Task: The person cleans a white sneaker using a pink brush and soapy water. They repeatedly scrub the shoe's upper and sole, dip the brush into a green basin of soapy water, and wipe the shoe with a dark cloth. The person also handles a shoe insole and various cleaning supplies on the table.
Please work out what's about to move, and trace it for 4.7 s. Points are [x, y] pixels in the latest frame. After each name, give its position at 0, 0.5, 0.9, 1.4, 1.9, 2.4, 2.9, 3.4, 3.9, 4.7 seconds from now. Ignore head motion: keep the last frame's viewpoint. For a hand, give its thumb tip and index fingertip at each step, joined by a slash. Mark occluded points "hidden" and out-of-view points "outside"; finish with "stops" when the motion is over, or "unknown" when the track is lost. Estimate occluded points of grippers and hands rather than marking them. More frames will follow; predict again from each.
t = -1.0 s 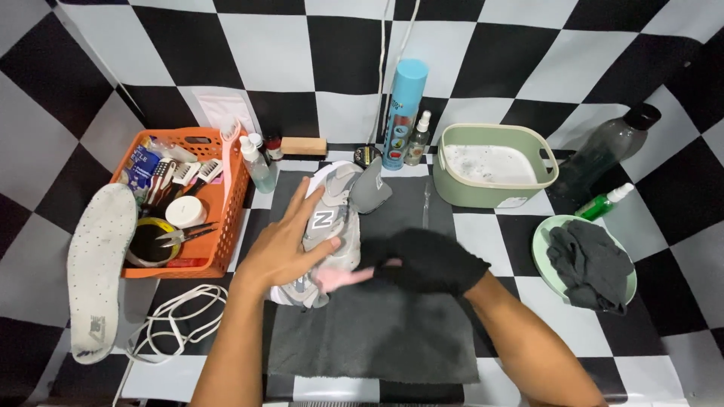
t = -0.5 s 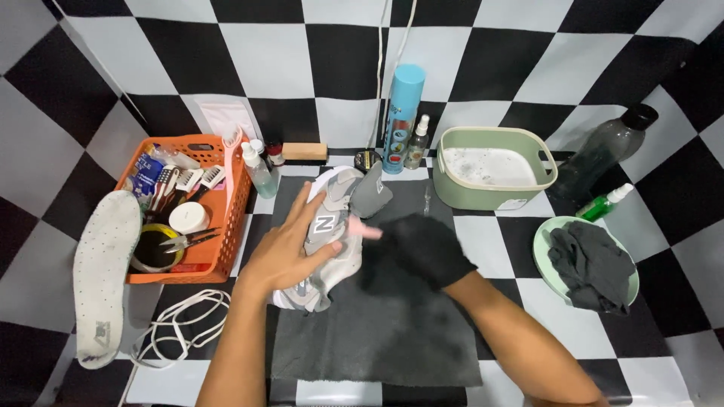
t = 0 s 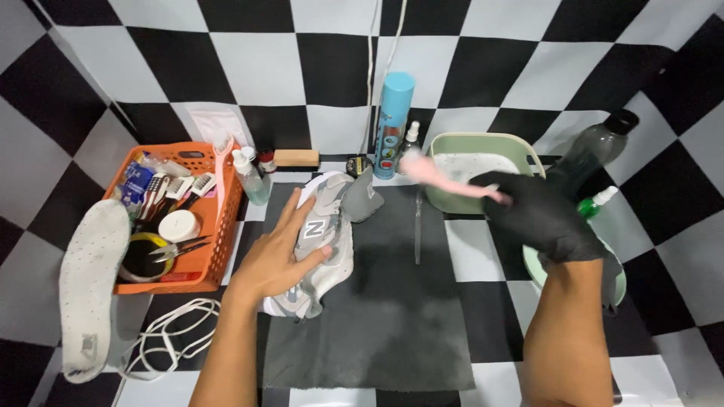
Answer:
pink cleaning brush: [450, 185] [492, 168] [479, 181] [516, 134] [528, 114] [505, 137] [532, 118] [538, 112] [538, 104] [351, 266]
right hand: [489, 201]/[479, 189] [509, 178]/[514, 171] [499, 177]/[497, 178] [528, 173]/[535, 158] [544, 153]/[547, 140] [538, 163]/[538, 151] [553, 151]/[557, 128] [561, 142]/[563, 128] [559, 132]/[560, 130] [370, 258]/[366, 255]

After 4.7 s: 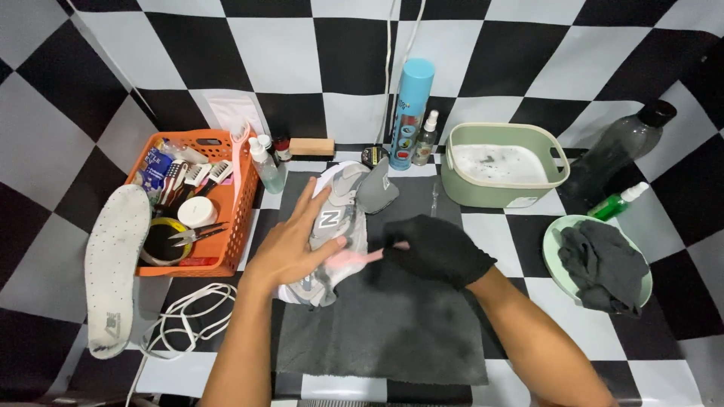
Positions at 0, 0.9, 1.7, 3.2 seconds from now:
pink cleaning brush: [364, 258] [375, 245] [362, 272] [377, 237]
right hand: [384, 250]/[379, 247] [388, 247]/[390, 239] [376, 266]/[377, 263] [392, 240]/[386, 230]

